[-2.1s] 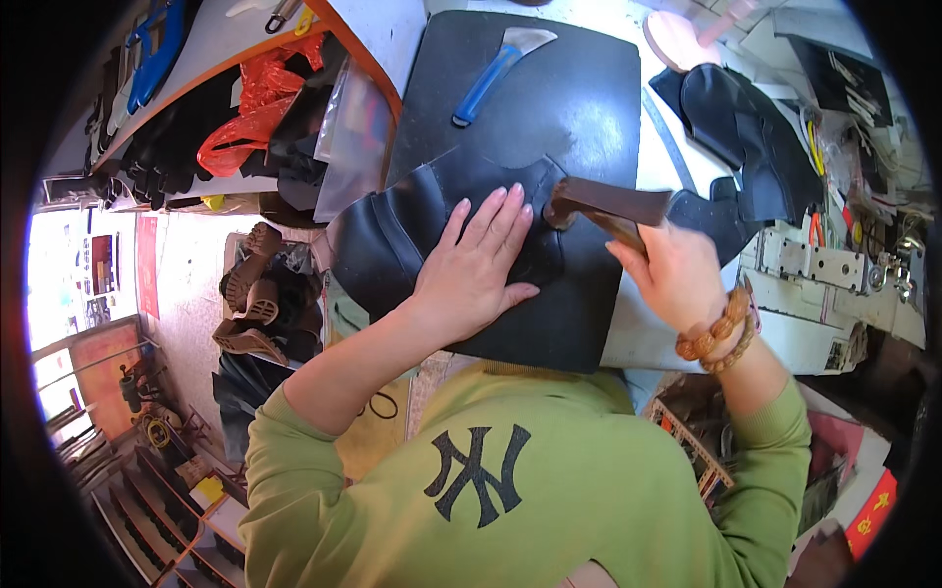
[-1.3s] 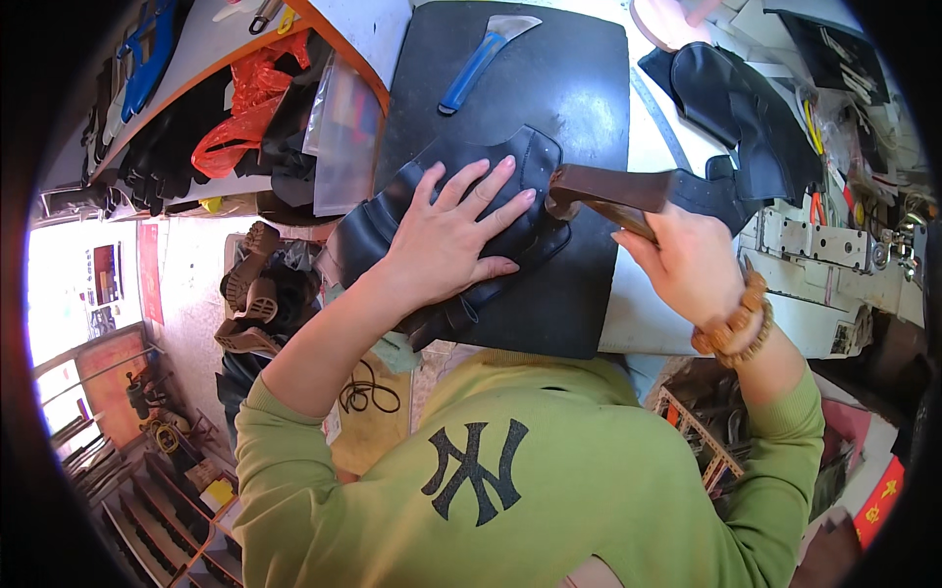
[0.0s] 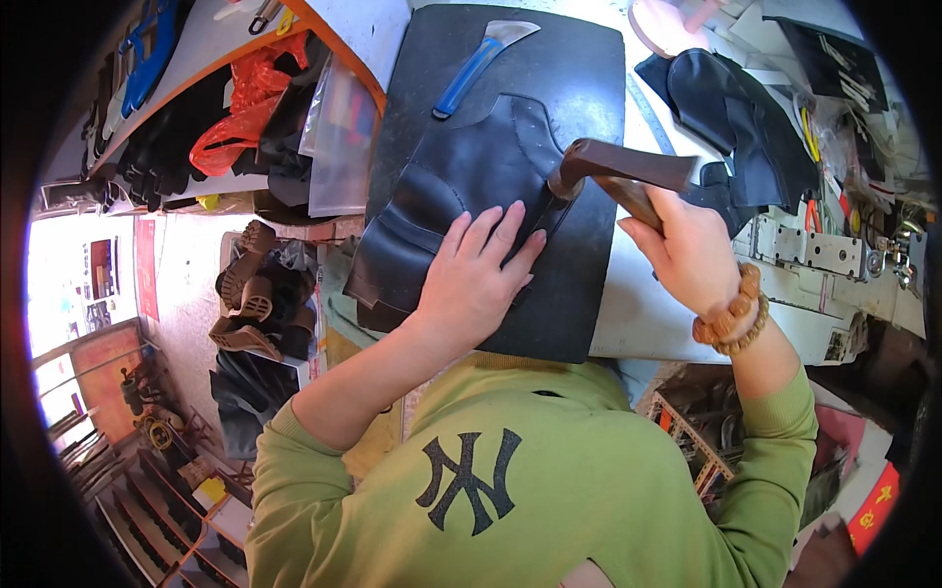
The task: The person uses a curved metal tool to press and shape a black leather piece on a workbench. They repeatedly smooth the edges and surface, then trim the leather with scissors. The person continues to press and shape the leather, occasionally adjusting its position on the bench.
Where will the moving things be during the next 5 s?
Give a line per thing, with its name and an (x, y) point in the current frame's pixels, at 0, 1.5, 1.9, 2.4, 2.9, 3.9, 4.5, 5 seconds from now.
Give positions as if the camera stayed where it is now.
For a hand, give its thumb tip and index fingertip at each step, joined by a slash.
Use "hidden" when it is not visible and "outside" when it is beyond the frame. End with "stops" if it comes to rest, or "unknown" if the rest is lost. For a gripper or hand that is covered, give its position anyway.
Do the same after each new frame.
black leather boot upper: (459, 206) (468, 207) (470, 207) (467, 194) stops
curved cobbler's hammer with wooden handle: (626, 185) (607, 278) (599, 290) (612, 204) (617, 208) (617, 280) (639, 313) (609, 324)
left hand: (516, 277)/(538, 238) (471, 304)/(492, 260) (479, 336)/(490, 268) (562, 255)/(547, 204) (516, 242)/(523, 225) (519, 240)/(524, 227) (511, 270)/(532, 229) (506, 271)/(531, 232)
right hand: (630, 227)/(642, 192) (611, 304)/(613, 287) (598, 310)/(607, 293) (602, 236)/(626, 222) (608, 245)/(620, 215) (595, 296)/(608, 281) (620, 326)/(623, 311) (611, 341)/(615, 329)

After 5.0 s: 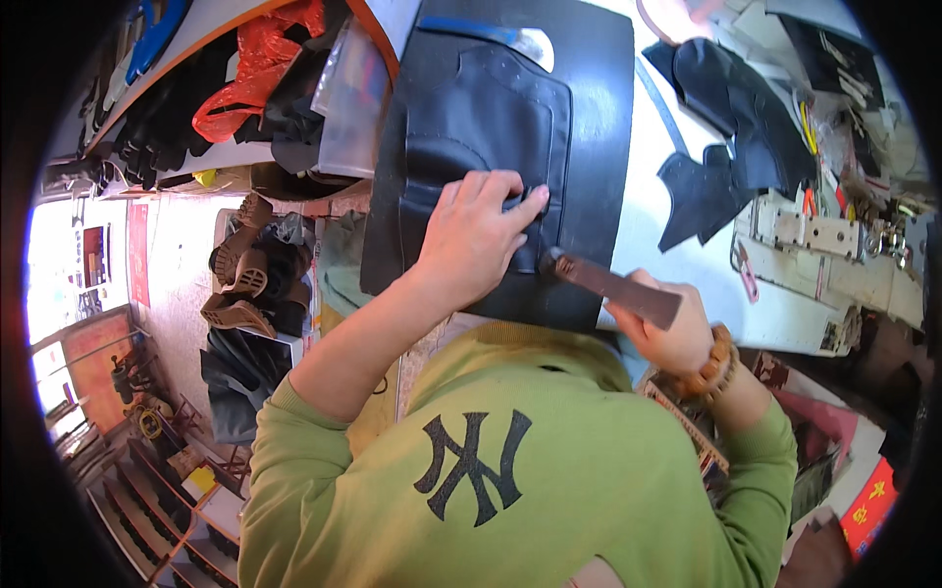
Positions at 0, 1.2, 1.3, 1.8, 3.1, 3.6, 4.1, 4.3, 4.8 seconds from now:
black leather boot upper: (483, 154) (485, 161) (484, 163) (498, 149) (480, 156) (569, 182) (561, 278) (537, 284) (610, 192)
curved cobbler's hammer with wooden handle: (618, 291) (721, 242) (717, 245) (706, 281) (621, 146) (702, 197) (708, 207) stops
left hand: (514, 237)/(541, 197) (529, 264)/(550, 197) (530, 269)/(550, 199) (507, 218)/(533, 178) (546, 226)/(541, 204) (552, 239)/(544, 194) (544, 227)/(556, 219) (568, 247)/(558, 231) (580, 160)/(571, 175)
right hand: (620, 308)/(624, 296) (692, 249)/(706, 234) (700, 255)/(716, 240) (697, 297)/(724, 284) (621, 176)/(650, 175) (692, 206)/(713, 192) (606, 229)/(624, 217) (601, 234)/(613, 225) (616, 236)/(635, 181)

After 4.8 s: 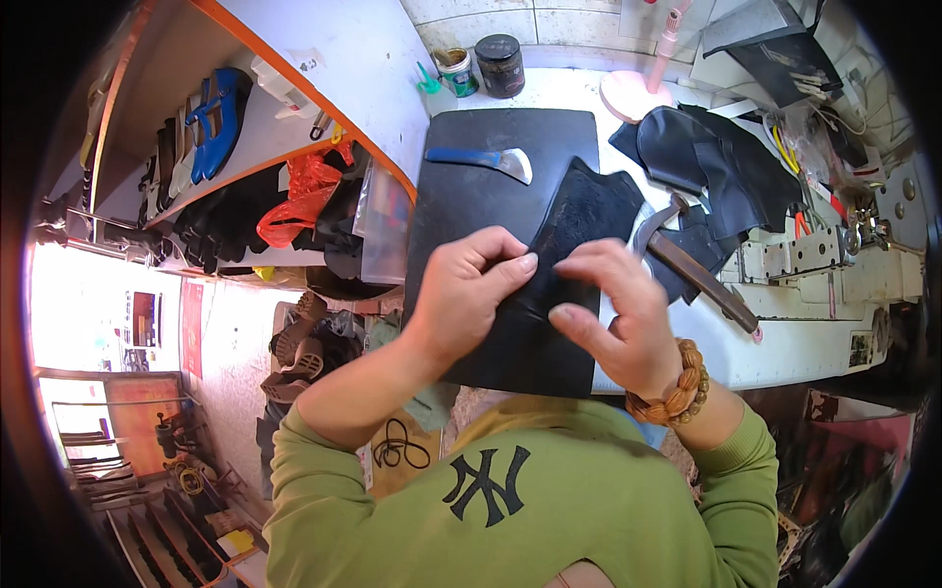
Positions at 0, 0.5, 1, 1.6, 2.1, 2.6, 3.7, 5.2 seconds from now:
black leather boot upper: (556, 279) (584, 356) (569, 356) (559, 354) (550, 362) (533, 366) (541, 361) (547, 365)
left hand: (529, 260)/(526, 272) (546, 299)/(546, 273) (551, 291)/(542, 298) (535, 299)/(537, 286) (545, 308)/(539, 302) (542, 300)/(528, 321) (529, 320)/(531, 305) (523, 325)/(526, 315)
right hand: (552, 311)/(564, 268) (606, 340)/(567, 300) (586, 314)/(576, 296) (576, 309)/(573, 295) (573, 318)/(576, 300) (593, 326)/(583, 314) (595, 316)/(585, 299) (592, 318)/(586, 302)

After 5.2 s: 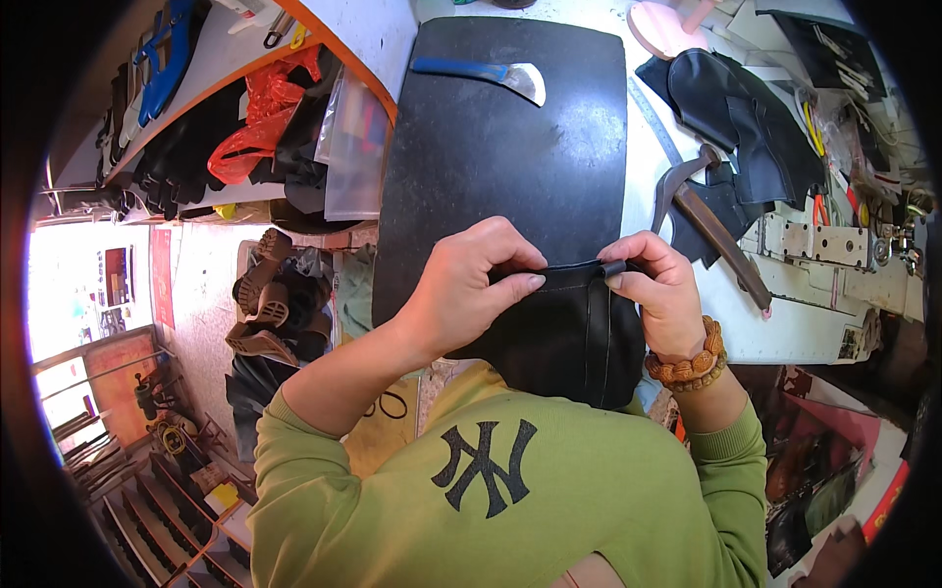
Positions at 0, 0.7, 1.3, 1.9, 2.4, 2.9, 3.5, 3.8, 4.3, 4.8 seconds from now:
black leather boot upper: (556, 331) (552, 332) (568, 332) (550, 335) (547, 334) (542, 177) (526, 190) (526, 187) (527, 185) (520, 181)
left hand: (530, 281)/(535, 269) (535, 280)/(533, 272) (540, 280)/(538, 268) (547, 281)/(527, 282) (547, 264)/(537, 275) (518, 292)/(538, 276) (517, 271)/(518, 258) stops
right hand: (612, 277)/(606, 258) (608, 277)/(602, 256) (608, 279)/(604, 257) (602, 281)/(598, 260) (604, 279)/(598, 257) (647, 330)/(649, 311) (550, 274)/(549, 267) (548, 272)/(545, 266) (546, 276)/(537, 273) (543, 254)/(547, 235)

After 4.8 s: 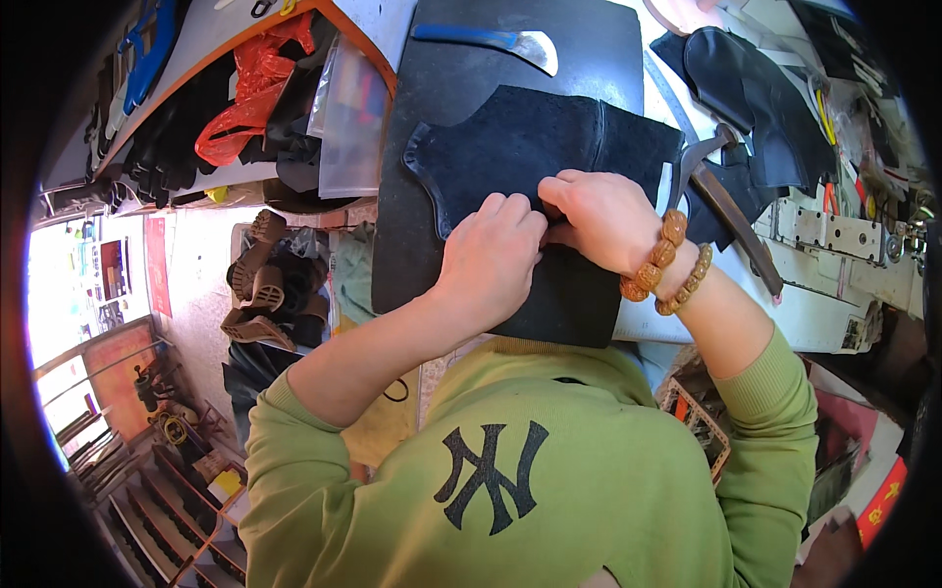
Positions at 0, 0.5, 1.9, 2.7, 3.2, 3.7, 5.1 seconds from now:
black leather boot upper: (530, 154) (527, 152) (538, 152) (545, 164) (546, 164) (544, 162) (536, 175)
curved cobbler's hammer with wooden handle: (726, 207) (726, 207) (726, 207) (726, 207) (726, 207) (726, 207) (745, 242)
left hand: (532, 252)/(532, 240) (528, 257)/(526, 251) (526, 243)/(535, 235) (530, 239)/(528, 218) (531, 238)/(524, 215) (522, 242)/(521, 225) (498, 242)/(511, 214)
right hand: (555, 232)/(559, 212) (552, 223)/(552, 207) (543, 228)/(550, 204) (574, 277)/(554, 254) (565, 289)/(545, 258) (567, 287)/(545, 258) (708, 276)/(718, 248)

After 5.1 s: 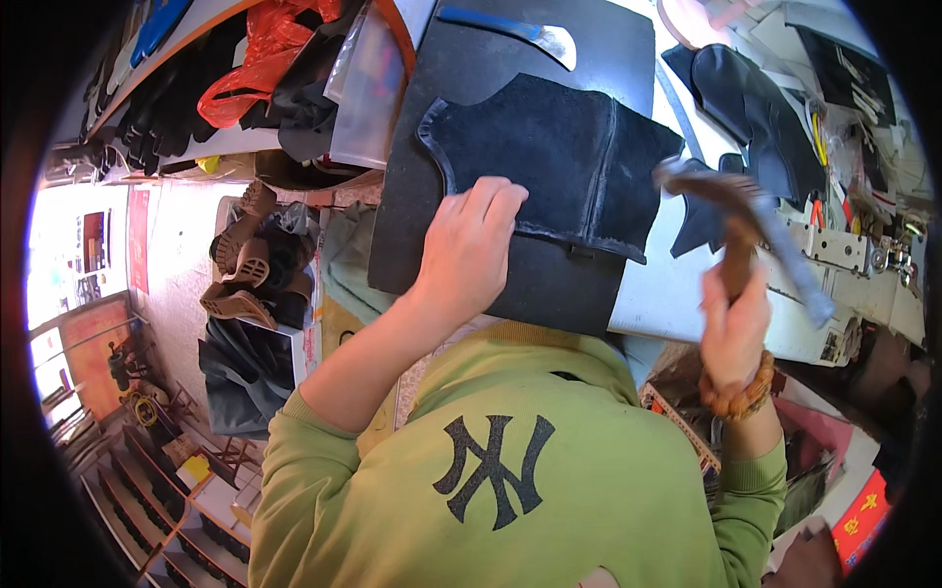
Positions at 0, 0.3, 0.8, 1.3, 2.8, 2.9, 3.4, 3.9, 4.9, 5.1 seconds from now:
black leather boot upper: (548, 162) (548, 156) (552, 155) (552, 157) (606, 271) (606, 272) (584, 242) (597, 265) (571, 158) (567, 152)
curved cobbler's hammer with wooden handle: (740, 243) (635, 287) (588, 244) (608, 259) (804, 198) stops
left hand: (504, 223)/(520, 196) (503, 185)/(514, 174) (499, 161)/(506, 149) (507, 172)/(508, 152) (588, 220)/(610, 192) (587, 218)/(608, 190) (528, 151)/(539, 138) (583, 210)/(601, 184) (497, 232)/(511, 215) (538, 238)/(546, 225)
right hand: (704, 272)/(714, 246) (602, 301)/(616, 275) (585, 279)/(606, 258) (613, 289)/(623, 263) (716, 249)/(705, 220) (716, 249)/(705, 220) (707, 236)/(694, 209) (683, 243)/(665, 215) (624, 264)/(605, 234) (614, 277)/(603, 248)

